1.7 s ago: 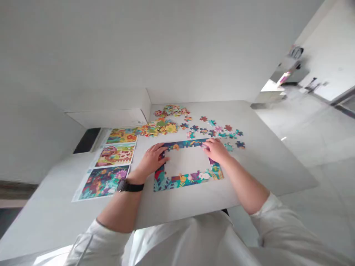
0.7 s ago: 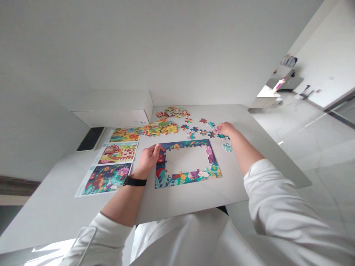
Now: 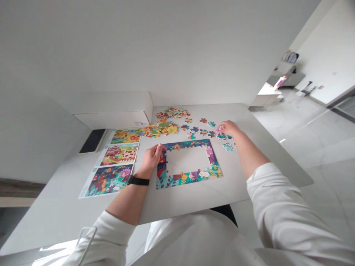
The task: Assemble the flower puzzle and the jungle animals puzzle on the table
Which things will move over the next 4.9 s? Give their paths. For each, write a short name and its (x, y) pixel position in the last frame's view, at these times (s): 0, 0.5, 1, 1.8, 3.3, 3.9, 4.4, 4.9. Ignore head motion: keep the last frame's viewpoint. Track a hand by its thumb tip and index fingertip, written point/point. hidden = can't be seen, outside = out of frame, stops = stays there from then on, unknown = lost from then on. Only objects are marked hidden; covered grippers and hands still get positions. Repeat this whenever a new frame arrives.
pink flower puzzle piece: (221, 128) (211, 136) (205, 139) (203, 144) (205, 149) stops
left hand: (162, 144)/(165, 152) (166, 144)/(166, 144) (199, 139)/(195, 138) (198, 149)/(200, 143) (200, 153)/(203, 151) (199, 152)/(204, 151) (203, 156)/(208, 151) (203, 152)/(206, 146)
right hand: (220, 131)/(219, 128) (209, 136)/(211, 135) (202, 141)/(204, 141) (203, 143)/(204, 142) (207, 147)/(206, 142) stops

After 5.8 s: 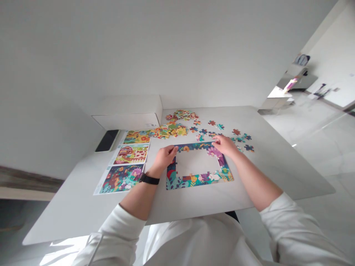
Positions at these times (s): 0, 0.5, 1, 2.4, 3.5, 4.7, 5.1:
teal and pink puzzle piece: (200, 137) (198, 136) (202, 131) (211, 148) (212, 150) (215, 159) (215, 159)
left hand: (177, 147)/(172, 155) (175, 147)/(170, 155) (175, 147)/(170, 154) (206, 154)/(208, 147) (207, 154)/(208, 145) (211, 161)/(214, 157) (212, 162)/(216, 158)
right hand: (213, 144)/(211, 140) (200, 140)/(195, 137) (199, 131)/(200, 130) (213, 147)/(214, 148) (214, 147)/(213, 146) (221, 142)/(220, 143) (221, 143)/(219, 144)

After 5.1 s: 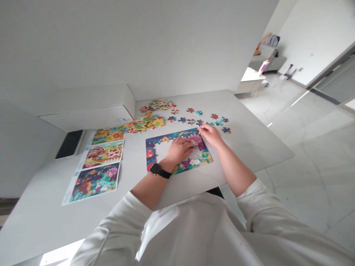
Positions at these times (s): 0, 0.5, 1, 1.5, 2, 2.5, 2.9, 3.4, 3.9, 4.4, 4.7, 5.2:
left hand: (193, 149)/(196, 145) (192, 150)/(196, 147) (190, 149)/(196, 147) (182, 143)/(184, 137) (153, 147)/(155, 144) (153, 146)/(155, 148) (153, 145)/(156, 145) (164, 158)/(162, 143) (163, 170)/(162, 147) (161, 167)/(159, 146) (161, 162)/(159, 145) (157, 148)/(158, 141)
right hand: (199, 129)/(197, 131) (196, 141)/(193, 140) (194, 143)/(195, 143) (194, 144)/(194, 143) (193, 143)/(196, 144) (191, 138)/(197, 146) (190, 140)/(192, 146) (215, 127)/(212, 125) (203, 146)/(200, 140) (200, 145)/(197, 142) (199, 144)/(195, 137) (221, 113)/(219, 109)

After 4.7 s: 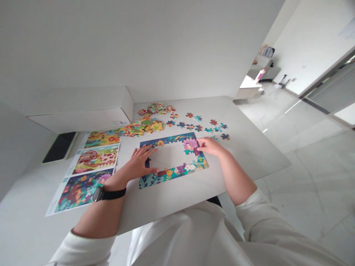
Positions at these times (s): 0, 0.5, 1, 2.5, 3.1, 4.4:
navy and teal puzzle piece: (224, 126) (224, 126) (223, 125) (180, 141) (167, 151) (175, 154)
left hand: (158, 168)/(157, 150) (155, 154)/(156, 146) (155, 154)/(157, 147) (159, 153)/(160, 148) (167, 151)/(163, 149) (172, 154)/(169, 151)
right hand: (198, 149)/(194, 143) (220, 120)/(219, 116) (224, 129)/(221, 125) (182, 144)/(185, 143) (198, 132)/(199, 134) (178, 157)/(181, 157)

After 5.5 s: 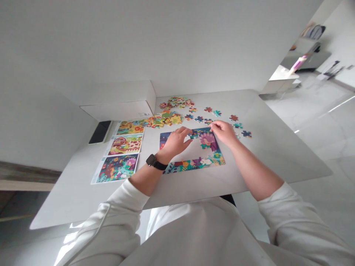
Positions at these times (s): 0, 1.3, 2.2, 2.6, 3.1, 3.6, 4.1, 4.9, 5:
light turquoise puzzle piece: (237, 136) (237, 136) (237, 136) (237, 136) (237, 136) (237, 136) (234, 134) (203, 131) (203, 132)
left hand: (191, 140)/(193, 135) (193, 143)/(196, 140) (198, 150)/(199, 140) (198, 151)/(199, 142) (176, 132)/(176, 129) (176, 139)/(176, 141) (176, 139)/(176, 140) (178, 140)/(178, 140) (179, 140)/(179, 140)
right hand: (209, 124)/(208, 128) (201, 139)/(200, 141) (201, 140)/(198, 140) (201, 140)/(199, 141) (200, 140)/(200, 143) (226, 125)/(223, 125) (233, 140)/(232, 134) (205, 135)/(206, 130) (204, 136)/(206, 132)

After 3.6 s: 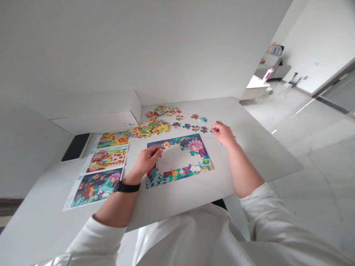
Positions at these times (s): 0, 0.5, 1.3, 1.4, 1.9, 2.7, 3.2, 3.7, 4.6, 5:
light turquoise puzzle piece: (219, 142) (220, 139) (189, 140) (189, 141) (192, 136) (195, 136) (190, 148) (181, 159) (175, 165) (177, 163)
left hand: (163, 149)/(164, 150) (163, 149)/(164, 150) (165, 149)/(166, 149) (166, 150)/(166, 149) (168, 152)/(168, 150) (169, 153)/(169, 151) (172, 153)/(171, 149) (178, 158)/(178, 157) (175, 162)/(174, 160) (174, 161)/(175, 160)
right hand: (212, 131)/(209, 131) (220, 144)/(219, 139) (192, 143)/(193, 137) (191, 143)/(193, 139) (192, 141)/(196, 137) (192, 141)/(195, 140) (189, 153)/(192, 150) (183, 164)/(185, 156) (180, 161)/(177, 159) (181, 161)/(179, 157)

